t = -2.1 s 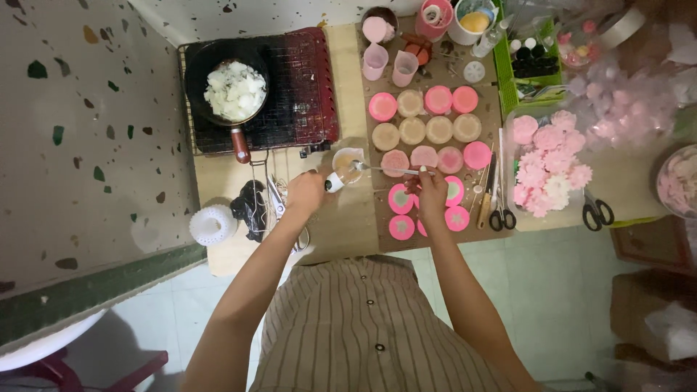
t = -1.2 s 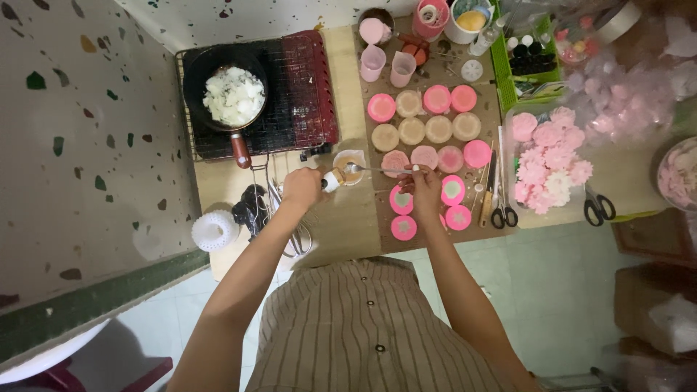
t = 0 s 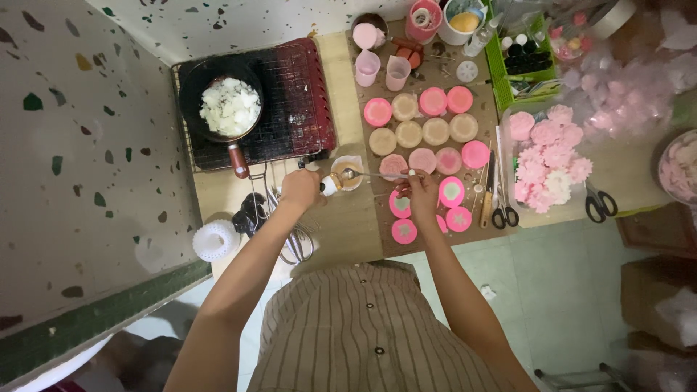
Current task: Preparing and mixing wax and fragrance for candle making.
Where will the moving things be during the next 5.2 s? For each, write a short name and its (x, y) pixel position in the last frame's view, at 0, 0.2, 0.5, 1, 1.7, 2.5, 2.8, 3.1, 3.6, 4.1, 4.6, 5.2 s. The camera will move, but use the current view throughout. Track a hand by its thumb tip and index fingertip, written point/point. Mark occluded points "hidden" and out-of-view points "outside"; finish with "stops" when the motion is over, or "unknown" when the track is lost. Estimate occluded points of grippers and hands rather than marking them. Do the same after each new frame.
long metal spoon: (376, 174) (376, 175) (377, 173) (375, 171) (414, 179) (376, 172) (374, 172) (373, 173) (374, 173) (375, 174) (375, 174) (380, 169)

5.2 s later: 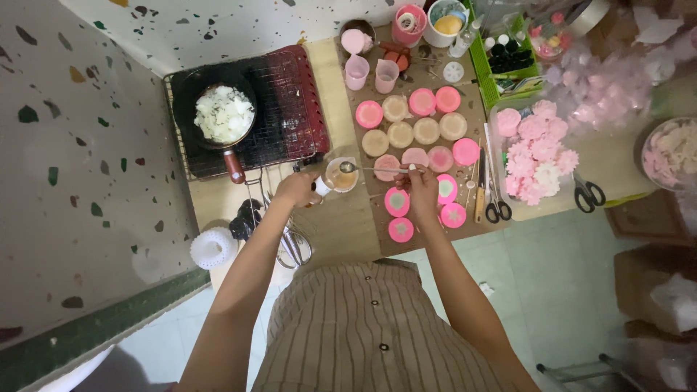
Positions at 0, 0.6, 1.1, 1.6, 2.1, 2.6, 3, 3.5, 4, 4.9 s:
clear fragrance oil bottle with white label: (321, 186) (322, 183) (320, 184) (321, 184) (320, 184) (319, 184) (321, 179) (361, 179) (392, 193) (392, 208)
long metal spoon: (375, 169) (373, 168) (373, 168) (376, 175) (367, 179) (364, 182) (351, 181) hidden hidden hidden
translucent pointed nozzle cap: (469, 185) (469, 185) (469, 185) (469, 185) (469, 185) (469, 185) (469, 185) (476, 167) (485, 141) (425, 177)
left hand: (316, 201)/(319, 181) (318, 199)/(319, 178) (319, 200)/(319, 175) (317, 199)/(317, 176) (315, 198)/(317, 177) (315, 199)/(316, 176) (326, 194)/(320, 175) (359, 202)/(375, 172) (379, 223)/(408, 191) (372, 227)/(410, 198)
right hand: (413, 166)/(403, 167) (407, 166)/(397, 167) (405, 167)/(395, 167) (415, 173)/(405, 174) (389, 194)/(382, 185) (387, 197)/(379, 188) (354, 191)/(356, 183) (461, 179)/(470, 181) (493, 157)/(497, 148) (435, 184)/(419, 155)

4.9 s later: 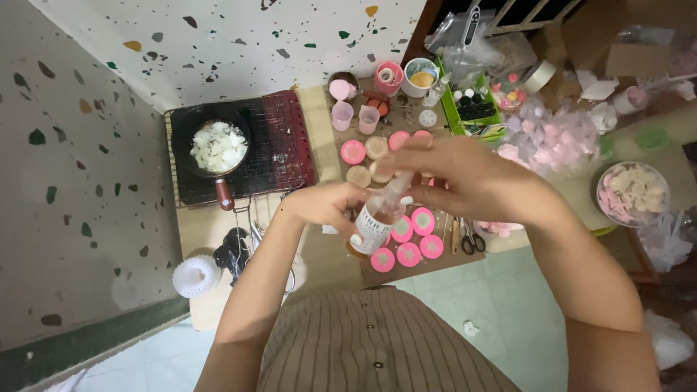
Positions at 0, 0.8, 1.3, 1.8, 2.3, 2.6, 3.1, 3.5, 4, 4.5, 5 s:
clear fragrance oil bottle with white label: (374, 225) (389, 159) (372, 162) (384, 178) (390, 183) (387, 180) (389, 219) (409, 230) (514, 218) (544, 219) (436, 102)
translucent pointed nozzle cap: (397, 187) (371, 92) (372, 93) (397, 121) (414, 150) (411, 149) (422, 158) (452, 175) (539, 194) (545, 188) (432, 87)
white paper tissue: (330, 229) (391, 203) (435, 184) (402, 202) (402, 208) (407, 203) (435, 202) (454, 220) (526, 238) (564, 241) (512, 219)
left hand: (355, 242)/(389, 217) (388, 178)/(405, 157) (359, 168)/(386, 161) (387, 189)/(382, 146) (398, 208)/(383, 171) (395, 211)/(379, 175) (372, 211)/(412, 208) (398, 225)/(427, 217) (513, 245)/(501, 208) (542, 254)/(538, 202) (447, 103)/(431, 91)
right hand: (406, 195)/(393, 171) (370, 206)/(377, 190) (424, 194)/(434, 178) (405, 195)/(421, 175) (411, 189)/(427, 177) (415, 174)/(421, 162) (421, 185)/(418, 183) (453, 187)/(436, 177) (548, 222)/(561, 216) (568, 234)/(572, 230) (518, 214)/(518, 211)

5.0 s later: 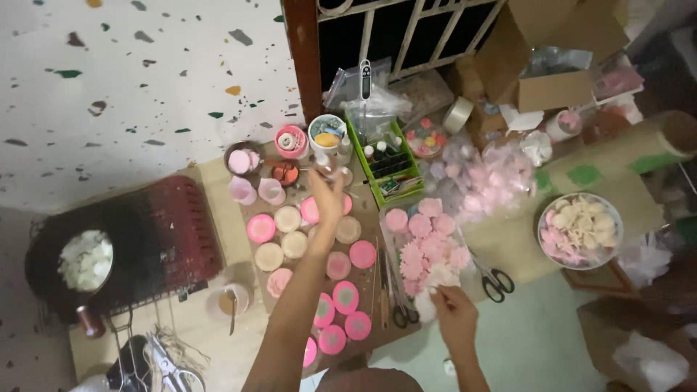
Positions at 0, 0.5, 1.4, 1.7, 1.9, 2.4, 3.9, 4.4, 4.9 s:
clear fragrance oil bottle with white label: (330, 176) (313, 161) hidden hidden hidden hidden hidden hidden (305, 160)
long metal spoon: (232, 313) (232, 313) hidden hidden hidden hidden hidden hidden (210, 314)
white paper tissue: (428, 302) (464, 322) (694, 387) outside outside hidden hidden hidden hidden
left hand: (343, 176)/(322, 165) (325, 157)/(306, 147) outside outside outside outside outside/(594, 388) outside outside/(193, 385)
right hand: (434, 295)/(437, 289) (473, 315)/(477, 315) (654, 371)/(655, 362) outside outside outside outside outside/(321, 389) (213, 312)/(213, 303)

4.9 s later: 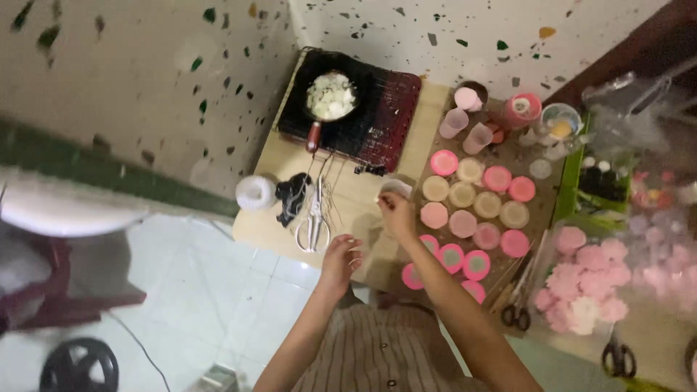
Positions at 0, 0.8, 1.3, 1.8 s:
left hand: (347, 245)/(348, 239) (318, 201)/(324, 198) (305, 192)/(314, 188) (313, 193)/(324, 193)
right hand: (380, 201)/(383, 195) (391, 191)/(391, 189) stops

